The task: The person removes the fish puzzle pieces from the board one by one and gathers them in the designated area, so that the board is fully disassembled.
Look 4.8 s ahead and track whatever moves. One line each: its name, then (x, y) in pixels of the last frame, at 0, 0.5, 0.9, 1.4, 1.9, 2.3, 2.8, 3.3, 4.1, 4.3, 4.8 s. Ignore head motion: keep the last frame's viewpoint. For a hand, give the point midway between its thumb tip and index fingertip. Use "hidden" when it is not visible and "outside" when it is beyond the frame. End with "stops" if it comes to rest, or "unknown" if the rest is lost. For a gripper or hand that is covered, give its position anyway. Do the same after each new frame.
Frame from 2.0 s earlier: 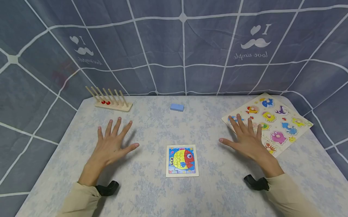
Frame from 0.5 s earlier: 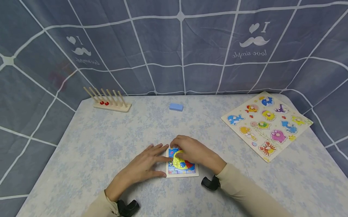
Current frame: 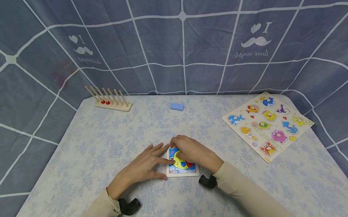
blue corner puzzle piece: (173, 151) (173, 151) (173, 151) (173, 151) (173, 151) (186, 150) (205, 150) stops
right hand: (172, 152) (172, 152) (172, 152) (171, 152) (170, 151) (184, 148) (203, 147) (204, 148) (196, 147) (184, 149) (176, 153)

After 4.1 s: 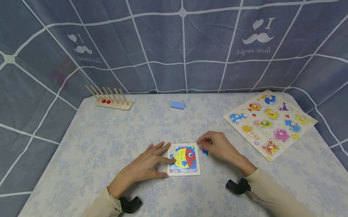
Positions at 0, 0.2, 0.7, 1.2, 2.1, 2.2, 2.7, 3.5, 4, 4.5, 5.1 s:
yellow and blue fish-back puzzle piece: (183, 149) (183, 149) (182, 150) (183, 148) (182, 148) (182, 148) (192, 148) (217, 150) stops
right hand: (197, 146) (185, 148) (176, 152) (177, 152) (180, 147) (180, 147) (192, 145) (216, 147) (217, 147) (217, 147) (207, 143)

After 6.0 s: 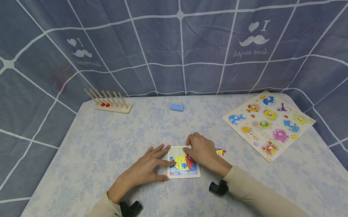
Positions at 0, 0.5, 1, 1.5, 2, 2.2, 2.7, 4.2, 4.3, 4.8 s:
blue and red corner puzzle piece: (191, 154) (191, 154) (190, 155) (190, 152) (192, 152) (201, 151) (228, 150) hidden hidden (230, 152)
right hand: (184, 149) (185, 148) (186, 147) (184, 151) (190, 151) (198, 148) (227, 146) (205, 147) (197, 149) (176, 162)

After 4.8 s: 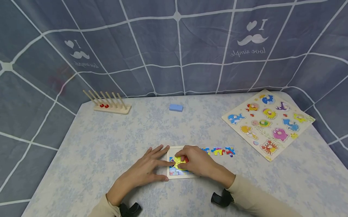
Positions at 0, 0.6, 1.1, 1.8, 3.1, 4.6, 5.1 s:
blue and yellow fish-tail puzzle piece: (175, 160) (175, 160) (174, 162) (175, 161) (190, 157) (208, 163) (206, 166)
left hand: (170, 172) (169, 167) (172, 158) unknown
right hand: (175, 163) (175, 163) (176, 163) (175, 163) (188, 156) (208, 163) (200, 160)

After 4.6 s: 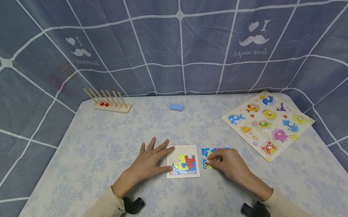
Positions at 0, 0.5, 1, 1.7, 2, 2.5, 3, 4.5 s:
yellow fish-body puzzle piece: (183, 162) (183, 162) (183, 162) (183, 162) (183, 162) (183, 160) (181, 163) (222, 162)
right hand: (208, 163) (200, 159) (185, 161) (184, 161) (184, 161) (184, 162) (180, 163) (220, 160)

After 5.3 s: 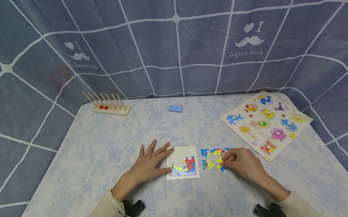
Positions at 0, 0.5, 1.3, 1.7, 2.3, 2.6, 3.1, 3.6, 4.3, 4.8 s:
red fish-mouth puzzle piece: (190, 162) (190, 162) (190, 162) (189, 161) (190, 163) (190, 165) (190, 162) (195, 161) (231, 161) (233, 163)
right hand: (221, 164) (216, 158) (190, 162) (190, 163) (190, 165) (188, 166) (187, 162) (195, 160) (229, 158) (232, 163)

